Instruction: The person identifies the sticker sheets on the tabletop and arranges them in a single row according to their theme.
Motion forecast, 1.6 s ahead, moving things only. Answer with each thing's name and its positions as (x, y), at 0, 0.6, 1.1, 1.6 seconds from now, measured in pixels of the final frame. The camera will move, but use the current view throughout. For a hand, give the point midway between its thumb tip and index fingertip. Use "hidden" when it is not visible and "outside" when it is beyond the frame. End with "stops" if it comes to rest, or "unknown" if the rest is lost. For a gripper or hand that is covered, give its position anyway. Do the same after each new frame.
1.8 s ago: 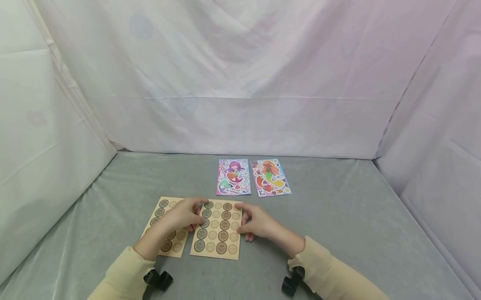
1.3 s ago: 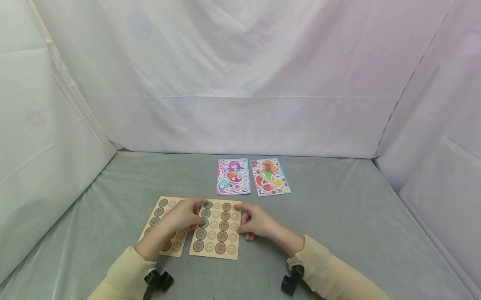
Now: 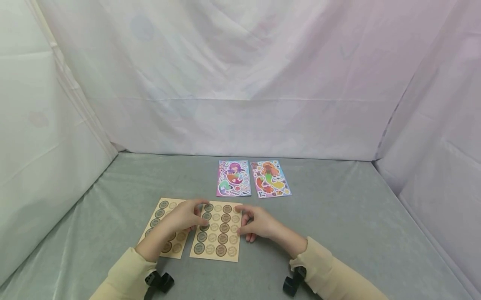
left hand: (209, 214) (210, 209) (209, 201) (210, 191)
right hand: (235, 223) (237, 218) (242, 210) (247, 199)

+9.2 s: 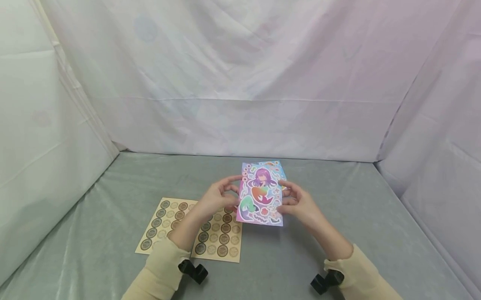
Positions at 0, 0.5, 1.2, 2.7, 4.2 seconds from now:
purple-haired mermaid sticker sheet: hidden (263, 200) (268, 212) (268, 229) (269, 234)

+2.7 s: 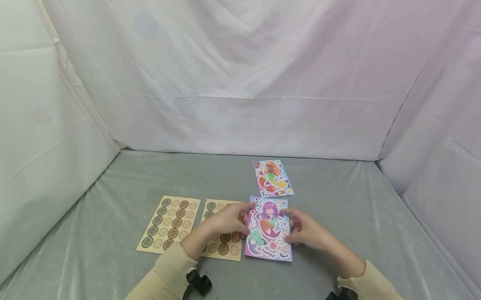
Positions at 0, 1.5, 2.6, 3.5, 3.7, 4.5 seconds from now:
left hand: (254, 221) (256, 226) (257, 221) (257, 206) (256, 201) (254, 186)
right hand: (283, 227) (283, 232) (283, 228) (289, 209) (290, 205) (294, 187)

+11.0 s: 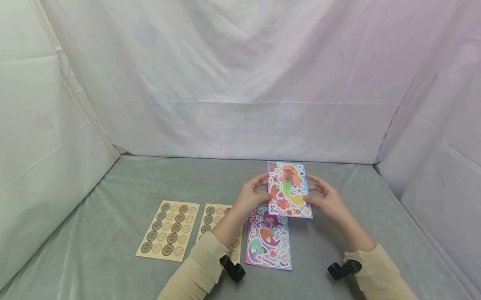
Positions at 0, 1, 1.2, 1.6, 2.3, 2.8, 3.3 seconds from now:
orange-haired mermaid sticker sheet: hidden (301, 201) (304, 205) (309, 213) (314, 223) (315, 229) (317, 233)

